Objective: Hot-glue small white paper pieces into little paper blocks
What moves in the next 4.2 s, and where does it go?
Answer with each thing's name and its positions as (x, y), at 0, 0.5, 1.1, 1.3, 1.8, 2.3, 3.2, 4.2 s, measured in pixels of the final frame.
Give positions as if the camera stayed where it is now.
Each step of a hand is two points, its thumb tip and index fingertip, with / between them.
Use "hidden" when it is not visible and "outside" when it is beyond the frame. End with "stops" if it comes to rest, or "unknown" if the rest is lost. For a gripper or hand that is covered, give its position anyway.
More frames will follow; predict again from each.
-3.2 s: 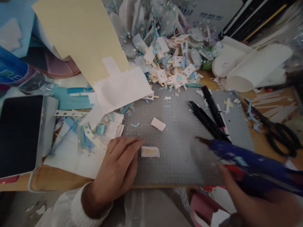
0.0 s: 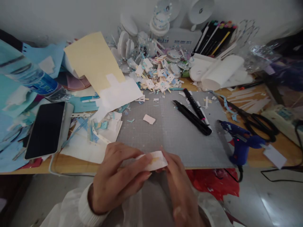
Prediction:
white paper strip with yellowish spot: (155, 161) (154, 159) (147, 159) (149, 155) (151, 160) (175, 162) (150, 157) (149, 156)
left hand: (144, 168)/(149, 158) (147, 167)/(151, 157) (147, 161)/(151, 154) (142, 156)/(149, 159) (135, 143)/(148, 143) (136, 149)/(145, 144) (141, 153)/(142, 154) (142, 166)/(147, 143)
right hand: (176, 209)/(160, 150) (157, 181)/(159, 148) (158, 162)/(147, 149) (157, 162)/(155, 148) (158, 154)/(159, 157) (180, 152)/(180, 156) (161, 155)/(162, 158) (159, 155)/(163, 154)

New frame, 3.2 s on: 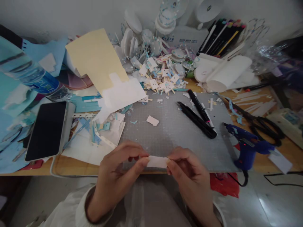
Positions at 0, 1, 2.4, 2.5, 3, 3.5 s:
white paper strip with yellowish spot: (157, 162) (155, 160) (176, 129) (177, 128) (175, 129) (159, 127)
small white rectangular paper block: (152, 120) (152, 120) (159, 120) (161, 121) (151, 126) (141, 131)
left hand: (148, 158)/(149, 159) (148, 172)/(153, 147) (161, 122)/(164, 118) (164, 118)/(163, 113) (157, 149)/(163, 142) (135, 130)/(141, 123)
right hand: (168, 160)/(169, 163) (165, 160)/(170, 159) (178, 135)/(178, 129) (180, 134)/(180, 129) (181, 133)/(175, 133) (170, 113)/(164, 111)

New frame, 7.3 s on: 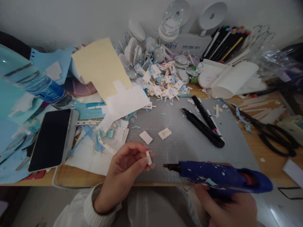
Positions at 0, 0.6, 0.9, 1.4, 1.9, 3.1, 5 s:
blue hot glue gun: (223, 178) (222, 183) hidden (221, 183) (218, 182) (224, 187) hidden
tiny folded white paper piece: (149, 158) (151, 159) (152, 164) (154, 167) (154, 167) (155, 164) hidden
left hand: (149, 158)/(147, 152) (152, 161)/(149, 153) (154, 165)/(151, 158) (155, 170)/(152, 163) (155, 170)/(152, 162) (157, 166)/(153, 159) (168, 131)/(168, 132)
right hand: (196, 177)/(200, 174) (194, 178)/(200, 180) (196, 180)/(201, 176) (198, 179)/(201, 176) (198, 180)/(200, 174) (199, 183)/(203, 175) unknown

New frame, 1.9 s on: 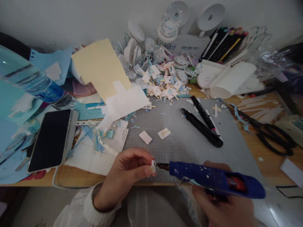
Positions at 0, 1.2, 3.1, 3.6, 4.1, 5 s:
blue hot glue gun: (214, 180) (217, 183) hidden (275, 151) stops
left hand: (154, 169)/(151, 162) (156, 165)/(153, 159) (168, 131)/(168, 132) (166, 133)/(172, 134) (143, 141)/(146, 155) (171, 152)/(168, 167)

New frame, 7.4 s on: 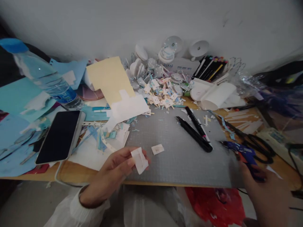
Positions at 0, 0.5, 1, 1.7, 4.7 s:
blue hot glue gun: (245, 154) (245, 153) (246, 175) (204, 181) (259, 153)
small white rectangular paper block: (140, 160) (138, 162) (145, 164) (147, 171) (159, 146)
left hand: (136, 159)/(143, 151) (135, 161)/(142, 152) (141, 160)/(147, 151) (144, 170)/(151, 158) (157, 153)/(157, 138)
right hand: (239, 164)/(248, 170) (240, 156)/(252, 161) (225, 164)/(252, 166) (187, 175)/(196, 176) (214, 163)/(223, 162)

